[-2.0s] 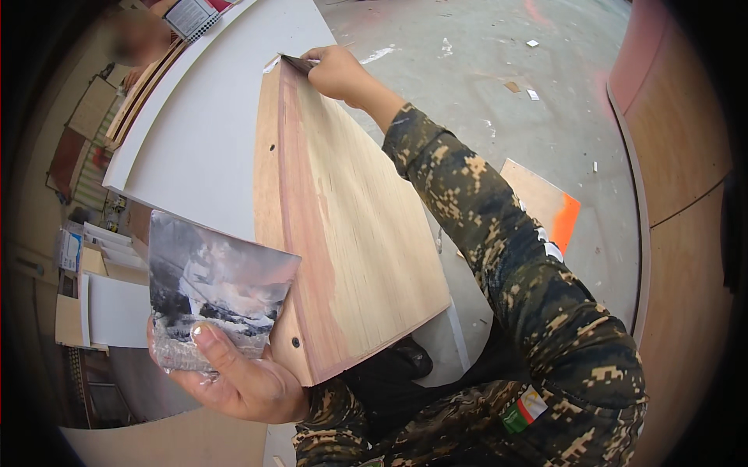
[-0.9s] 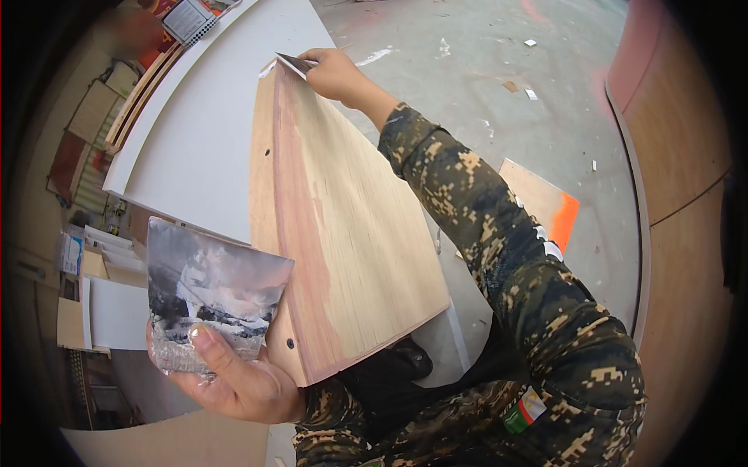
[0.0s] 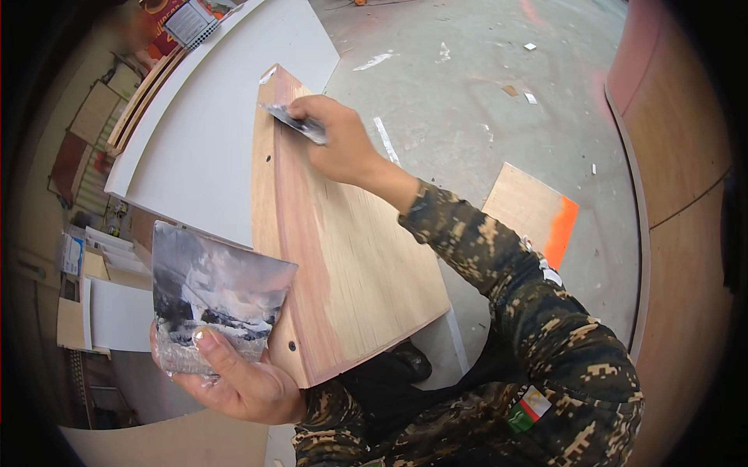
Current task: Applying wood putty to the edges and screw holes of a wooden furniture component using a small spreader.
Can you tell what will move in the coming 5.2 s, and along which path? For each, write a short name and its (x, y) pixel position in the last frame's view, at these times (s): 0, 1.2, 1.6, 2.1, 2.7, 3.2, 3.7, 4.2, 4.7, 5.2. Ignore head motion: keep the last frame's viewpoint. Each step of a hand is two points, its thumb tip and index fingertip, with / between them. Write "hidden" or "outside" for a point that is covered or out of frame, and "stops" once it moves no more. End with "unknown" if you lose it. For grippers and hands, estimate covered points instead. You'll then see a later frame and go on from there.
wide putty-smeared metal scraper: (217, 299) (218, 299) (215, 302) (216, 296) (216, 288) (215, 293) (205, 294) (202, 292) (197, 301) (189, 305)
small metal putty spreader: (297, 123) (300, 106) (308, 79) (305, 122) (296, 154) (301, 69) (306, 144) (336, 186) (344, 171) (335, 294)
left hand: (190, 336)/(160, 318) (190, 336)/(160, 314) (189, 338)/(161, 319) (193, 334)/(163, 311) (190, 321)/(166, 302) (192, 326)/(165, 307) (184, 327)/(159, 310) (183, 318)/(158, 302) (183, 327)/(162, 316) (174, 330)/(157, 315)
right hand: (315, 125)/(297, 110) (317, 119)/(305, 104) (326, 89)/(302, 77) (339, 132)/(302, 120) (320, 166)/(301, 141) (321, 85)/(301, 75) (338, 154)/(299, 138) (360, 206)/(322, 177) (361, 194)/(321, 159) (370, 303)/(322, 277)

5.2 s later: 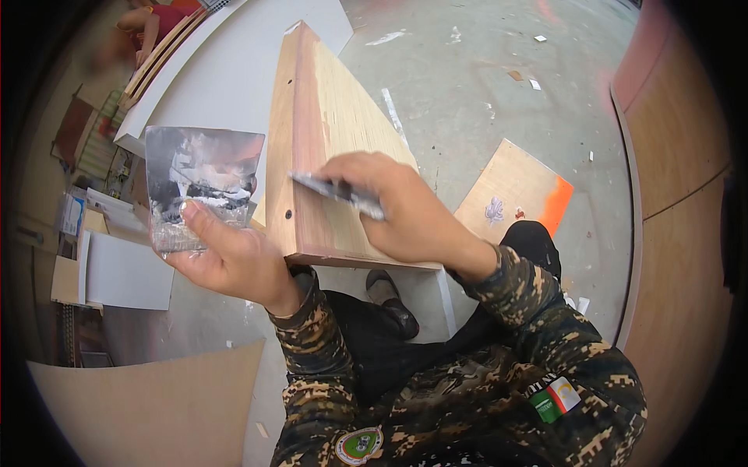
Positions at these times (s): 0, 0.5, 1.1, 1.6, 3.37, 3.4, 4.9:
wide putty-smeared metal scraper: (202, 187) (208, 179) (207, 178) (202, 178) (405, 288) (404, 287) (202, 217)
small metal putty spreader: (338, 194) (344, 171) (337, 158) (447, 246) (482, 293) (482, 290) (351, 201)
left hand: (183, 204)/(167, 201) (189, 195)/(176, 194) (187, 196)/(183, 194) (181, 205)/(178, 196) (393, 298)/(378, 279) (391, 300)/(375, 282) (196, 237)/(181, 228)
right hand: (369, 208)/(329, 175) (370, 195)/(346, 152) (370, 181)/(329, 150) (429, 258)/(395, 214) (475, 295)/(471, 275) (477, 294)/(473, 277) (376, 226)/(347, 225)

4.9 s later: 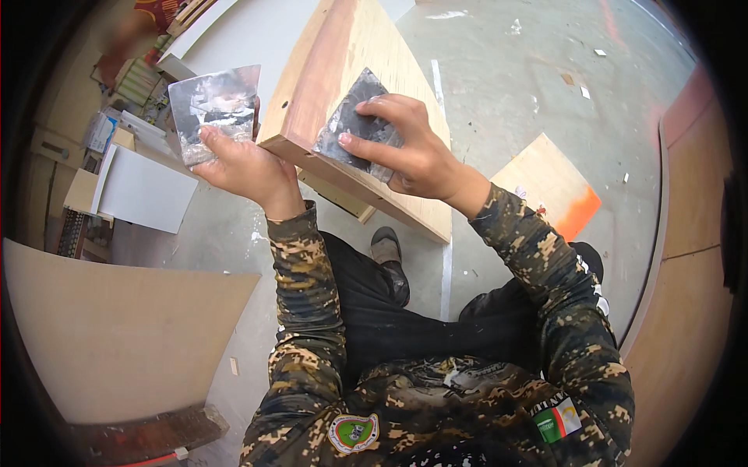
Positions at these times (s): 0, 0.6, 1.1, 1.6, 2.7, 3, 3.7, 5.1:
small metal putty spreader: (360, 126) (355, 131) (382, 144) (368, 134) (393, 169) (348, 128) (388, 156) (419, 195)
left hand: (205, 127)/(196, 122) (212, 128)/(206, 120) (213, 130)/(203, 119) (214, 131)/(208, 120) (213, 135)/(211, 123) (212, 132)/(210, 120) (216, 130)/(216, 121) (216, 134)/(219, 131)
right hand: (382, 160)/(349, 144) (384, 164)/(341, 144) (404, 176)/(376, 153) (401, 163)/(363, 145) (415, 191)/(384, 176) (381, 152)/(334, 140) (403, 194)/(382, 172) (430, 214)/(408, 199)

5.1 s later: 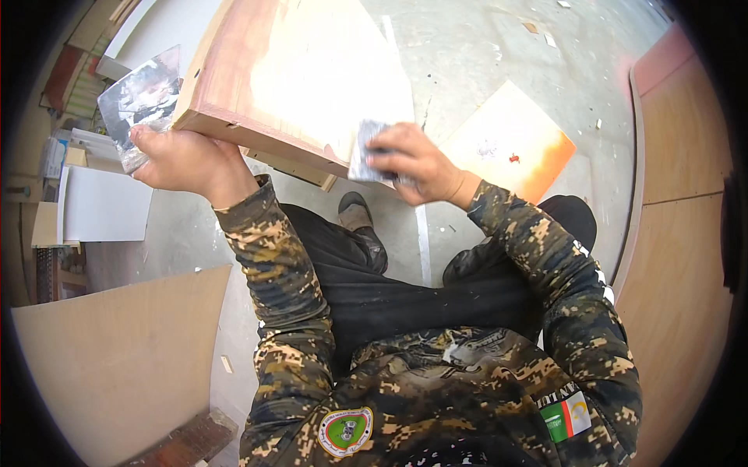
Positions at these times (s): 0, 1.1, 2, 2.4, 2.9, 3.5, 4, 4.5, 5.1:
wide putty-smeared metal scraper: (141, 106) (140, 102) (129, 116) (350, 114) (362, 131) (374, 147) (391, 153) (385, 158) (380, 148)
small metal putty spreader: (379, 153) (374, 157) (409, 120) (459, 107) (450, 167) (453, 164) (461, 133) (476, 159) (467, 198)
left hand: (138, 128)/(145, 124) (139, 126)/(145, 124) (120, 136)/(125, 134) (312, 133)/(303, 111) (339, 142)/(331, 121) (355, 147)/(348, 131) (378, 161)/(368, 135) (362, 159)/(358, 139) (364, 162)/(345, 143)
right hand: (394, 173)/(366, 159) (387, 174)/(357, 166) (414, 129)/(394, 110) (506, 122)/(463, 82) (441, 161)/(434, 131) (446, 176)/(437, 146) (481, 169)/(444, 145) (486, 178)/(479, 134) (477, 186)/(463, 181)

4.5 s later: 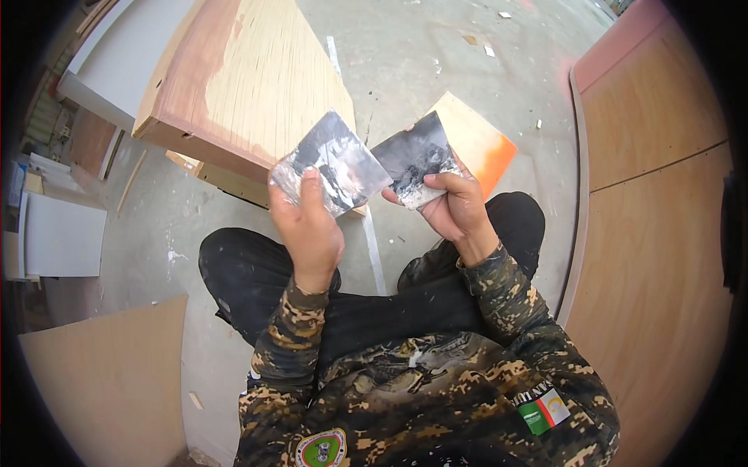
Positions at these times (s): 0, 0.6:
small metal putty spreader: (417, 161) (412, 200)
right hand: (428, 178)/(418, 138) (420, 188)/(406, 184)

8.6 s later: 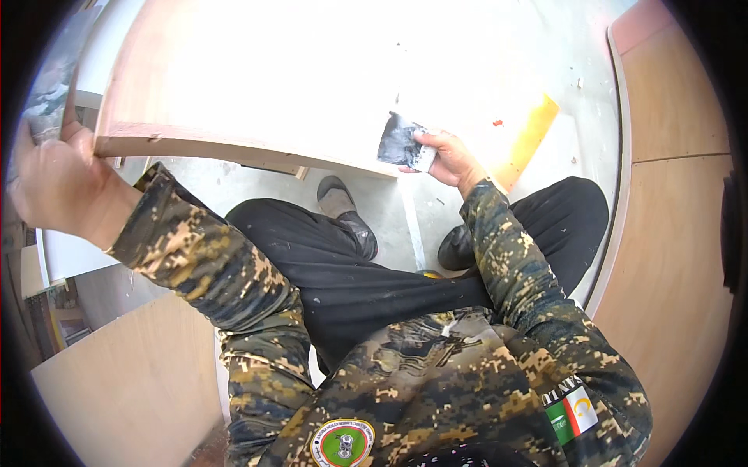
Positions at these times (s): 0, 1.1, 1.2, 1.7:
wide putty-smeared metal scraper: (54, 82) (337, 95) (317, 99) (352, 110)
small metal putty spreader: (407, 142) (436, 136) (444, 129) (417, 133)
right hand: (415, 137)/(400, 127) (428, 139)/(416, 111) (432, 141)/(428, 107) (409, 163)/(404, 129)

